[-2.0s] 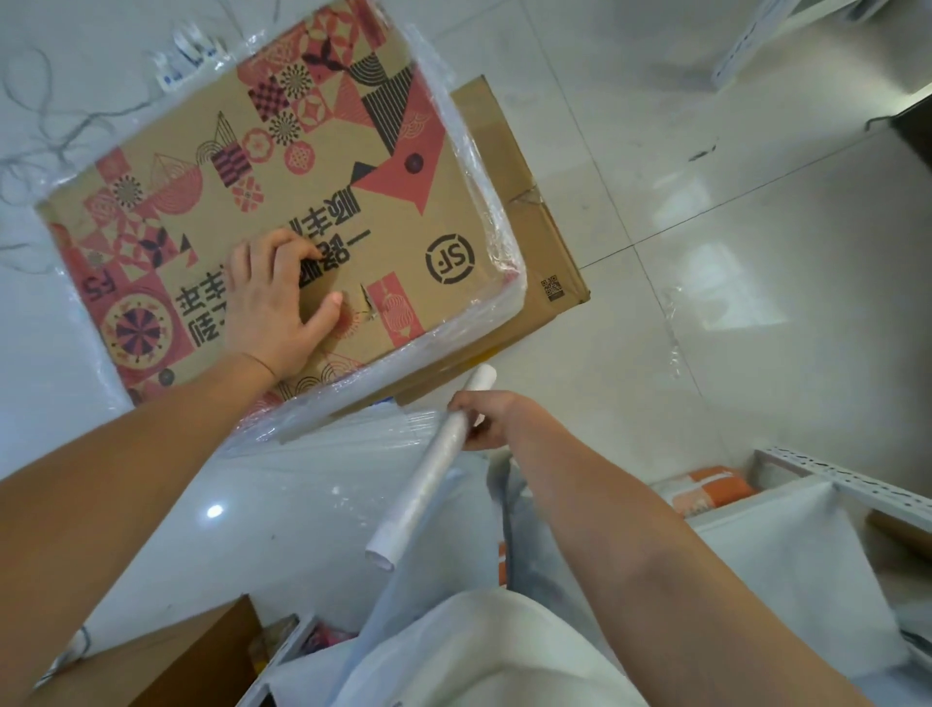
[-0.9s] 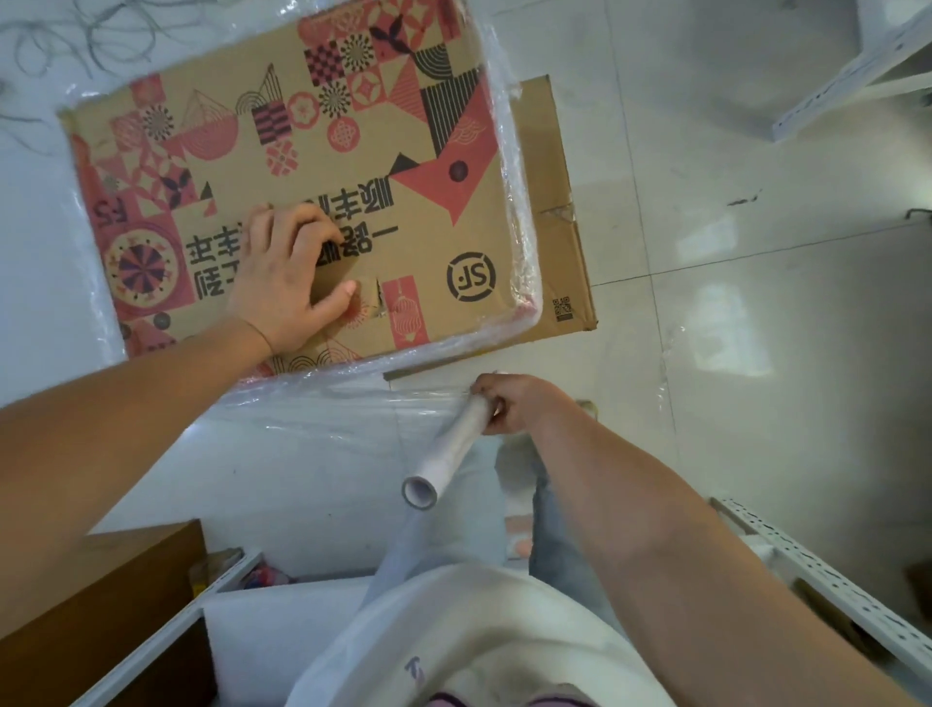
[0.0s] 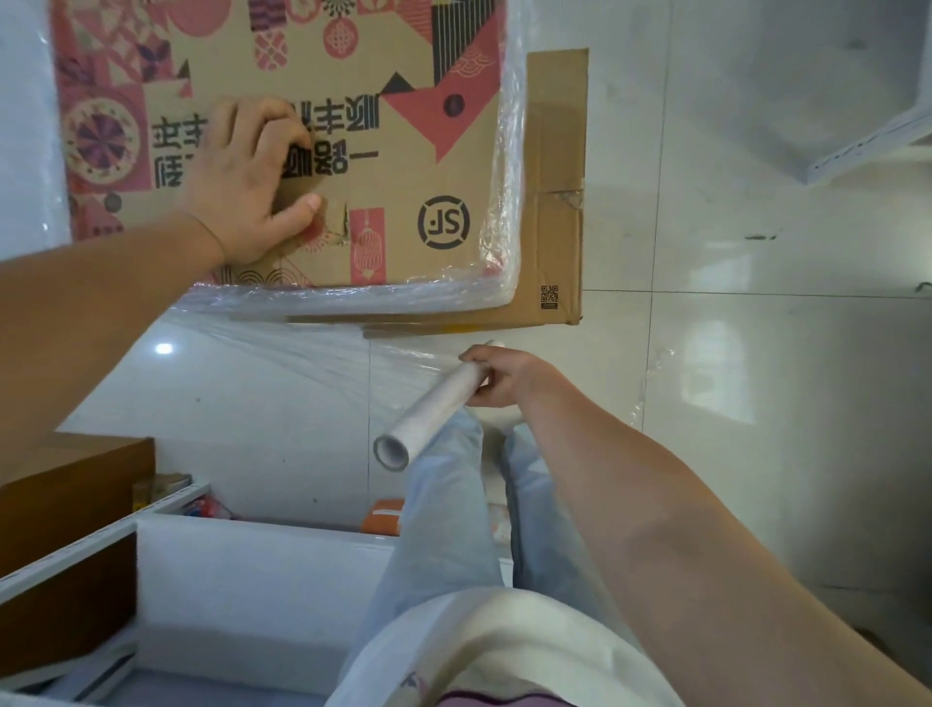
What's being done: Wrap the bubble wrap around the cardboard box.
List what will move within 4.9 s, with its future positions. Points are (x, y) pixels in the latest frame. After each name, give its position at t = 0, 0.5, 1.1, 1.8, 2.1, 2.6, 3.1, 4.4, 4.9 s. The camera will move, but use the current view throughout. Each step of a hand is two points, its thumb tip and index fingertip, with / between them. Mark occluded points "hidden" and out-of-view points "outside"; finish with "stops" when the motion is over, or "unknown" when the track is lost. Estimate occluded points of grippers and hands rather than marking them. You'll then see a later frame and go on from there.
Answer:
white roll of clear plastic wrap: (437, 405) (466, 372) (483, 388) (532, 374) (544, 356) (569, 341) (580, 338) (527, 245) (583, 236)
left hand: (317, 192)/(293, 136) (319, 188)/(295, 139) (316, 191)/(294, 139) (319, 191)/(293, 136) (316, 189)/(290, 137) (318, 199)/(296, 145) (313, 180)/(289, 141) (362, 62)/(284, 59) (367, 65)/(286, 55)
right hand: (452, 364)/(460, 381) (482, 319)/(478, 329) (481, 340)/(499, 352) (536, 334)/(537, 338) (520, 321)/(530, 331) (544, 306)/(554, 323) (557, 293)/(561, 304) (507, 214)/(513, 220) (536, 198)/(550, 215)

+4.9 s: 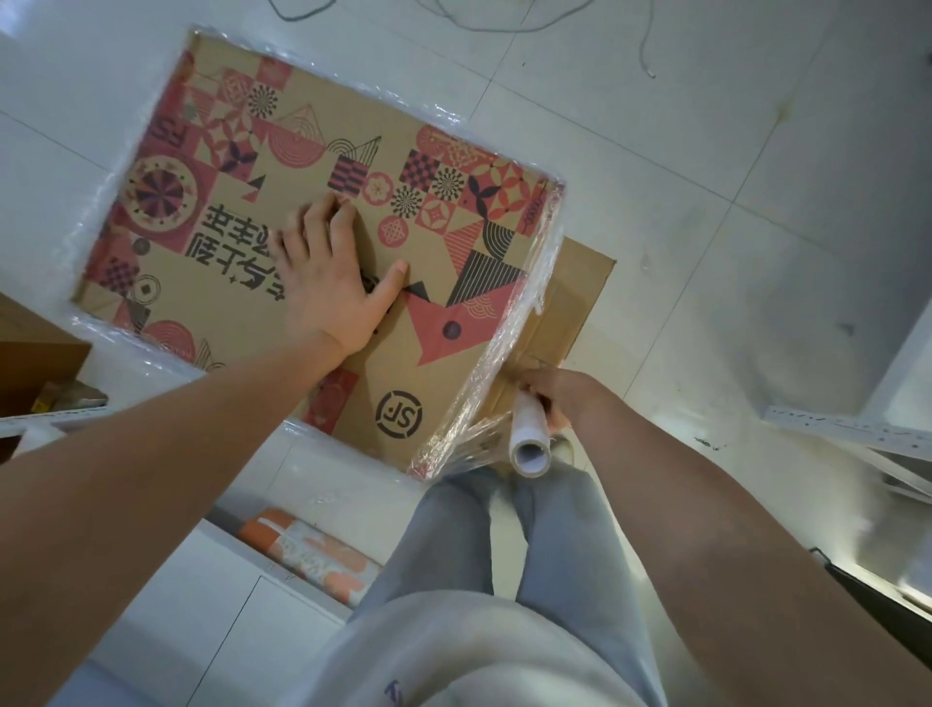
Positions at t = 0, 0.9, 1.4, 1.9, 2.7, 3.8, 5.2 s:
white roll of clear plastic wrap: (530, 427) (546, 416) (564, 399) (575, 362) (579, 360) (597, 316) (603, 271)
left hand: (401, 259)/(346, 208) (386, 254)/(338, 208) (384, 252)/(336, 205) (385, 250)/(337, 204) (385, 243)/(350, 191) (410, 213)/(347, 206) (409, 212)/(346, 214)
right hand: (508, 377)/(515, 393) (530, 365)/(535, 377) (537, 355)/(543, 364) (553, 331)/(562, 336) (555, 333)/(571, 339) (575, 292)/(581, 299) (567, 261)/(576, 258)

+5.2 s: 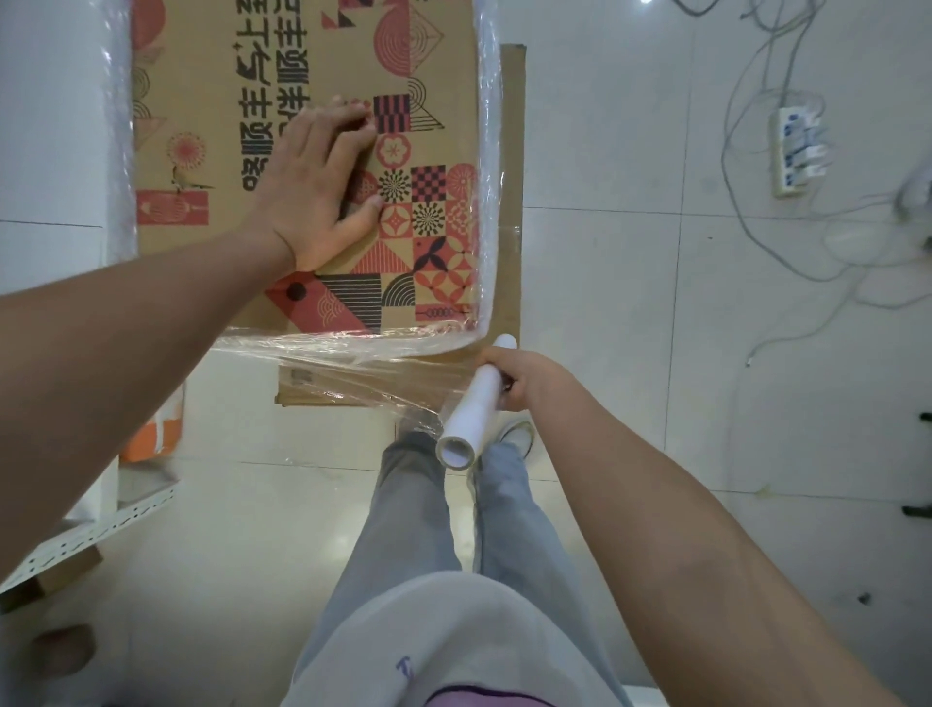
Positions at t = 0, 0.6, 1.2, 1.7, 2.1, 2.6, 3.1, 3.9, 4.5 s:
white roll of clear plastic wrap: (478, 404) (493, 404) (507, 372) (507, 342) (509, 331) (510, 328) (498, 331) (516, 327) (530, 316)
right hand: (470, 367)/(481, 374) (487, 367)/(497, 376) (499, 344)/(509, 350) (497, 320)/(506, 325) (494, 306)/(501, 319) (481, 294)/(488, 305) (480, 286)/(484, 304) (490, 295)/(489, 306) (494, 282)/(505, 296)

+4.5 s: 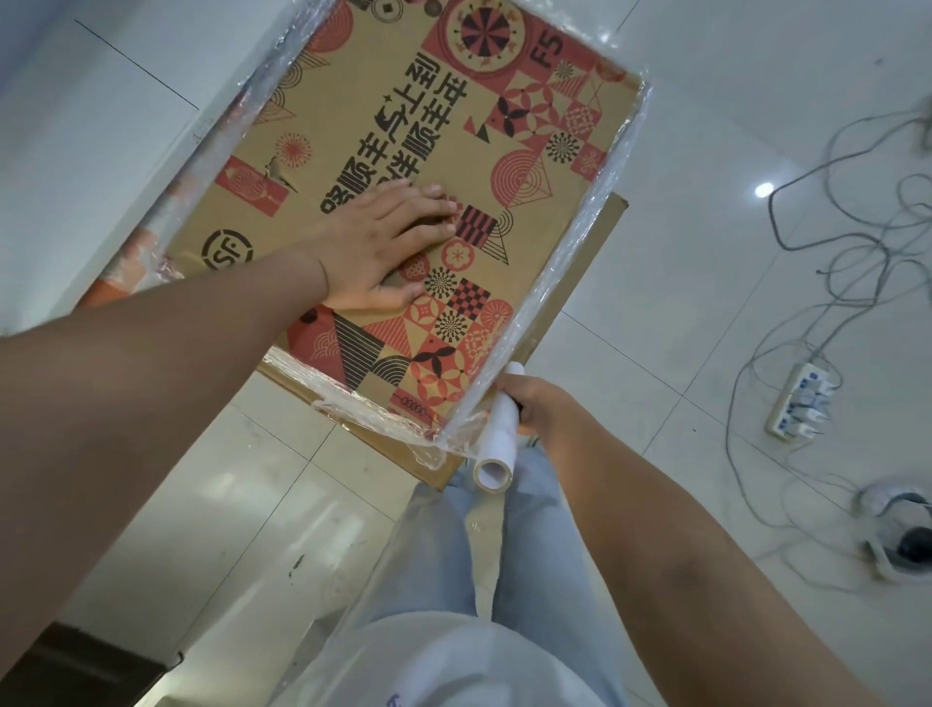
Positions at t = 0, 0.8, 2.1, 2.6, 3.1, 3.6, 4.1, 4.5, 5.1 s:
white roll of clear plastic wrap: (499, 430) (530, 427) (577, 387) (586, 380) (597, 348) (589, 316) (574, 289) (563, 286) (580, 261)
left hand: (427, 281)/(444, 220) (426, 276)/(444, 215) (435, 262)/(430, 221) (479, 192)/(453, 219) (472, 198)/(450, 217) stops
right hand: (487, 384)/(490, 398) (515, 389)/(526, 392) (562, 352)/(569, 353) (568, 343)/(576, 341) (571, 330)/(571, 326) (571, 299)/(578, 299) (548, 260)/(549, 269) (550, 246)/(539, 264) (562, 245)/(556, 259)

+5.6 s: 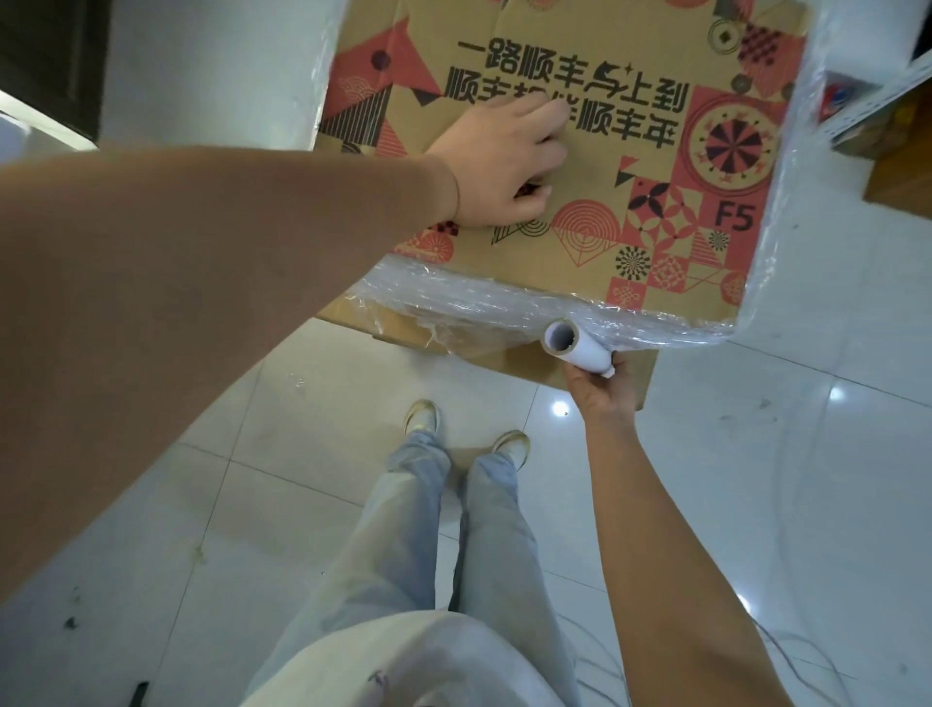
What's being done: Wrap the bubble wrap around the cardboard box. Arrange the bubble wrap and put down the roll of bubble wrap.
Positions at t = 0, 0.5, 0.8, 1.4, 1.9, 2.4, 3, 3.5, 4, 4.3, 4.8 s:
white roll of clear plastic wrap: (581, 350) (572, 351) (657, 416) (707, 276) (627, 280) (624, 286) (615, 291) (622, 288) (610, 299) (615, 285) (609, 293)
left hand: (551, 181)/(532, 158) (551, 191)/(537, 162) (537, 180)/(530, 162) (453, 315)/(430, 321) (478, 296)/(500, 299) (523, 309)/(514, 330) (539, 365)/(541, 367) unknown
right hand: (597, 337)/(590, 326) (606, 354)/(594, 348) (692, 407)/(687, 395) (680, 198)/(676, 200) (597, 212)/(609, 217) (592, 222)/(600, 230) (587, 230)/(596, 235) (591, 232)/(599, 235) (579, 238)/(591, 234) stops

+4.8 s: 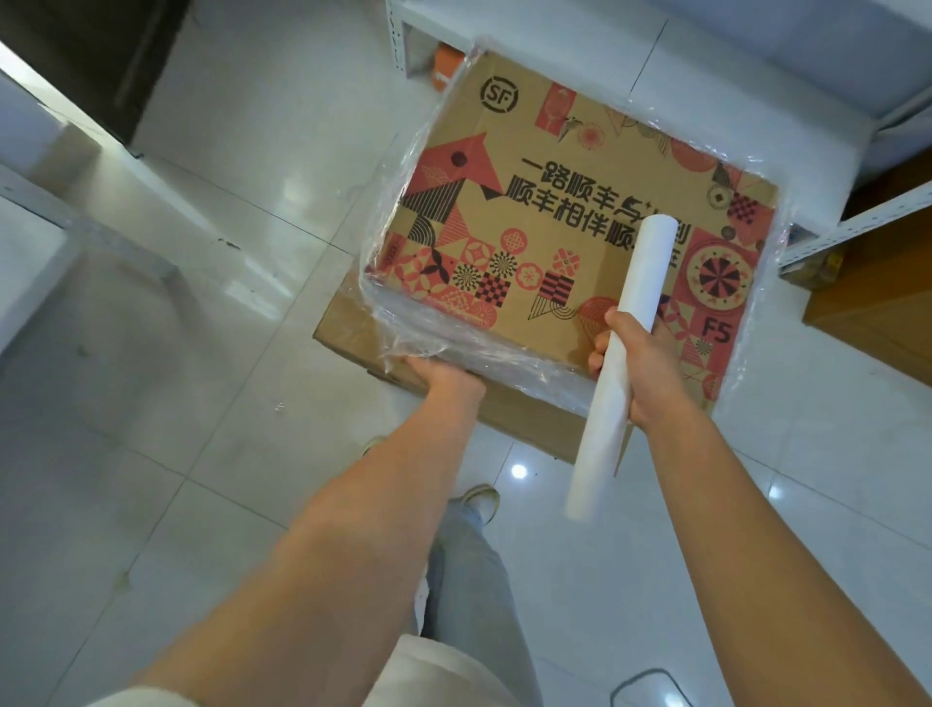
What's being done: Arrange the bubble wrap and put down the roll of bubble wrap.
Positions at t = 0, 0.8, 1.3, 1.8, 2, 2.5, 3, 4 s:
white roll of clear plastic wrap: (620, 366) (589, 292) (557, 276) (554, 287) (556, 284) (551, 281) (552, 285) (494, 264)
left hand: (474, 363)/(443, 377) (367, 275)/(400, 308) (358, 262)/(405, 301) (342, 232)/(353, 236) (394, 189)/(419, 218) (385, 175)/(425, 220) (435, 379)/(453, 385) (379, 262)/(405, 299)
right hand: (604, 313)/(611, 312) (550, 245)/(573, 236) (525, 234)/(542, 225) (521, 243)/(538, 231) (522, 244)/(537, 233) (519, 240)/(537, 230) (514, 230)/(535, 231) (470, 202)/(489, 200)

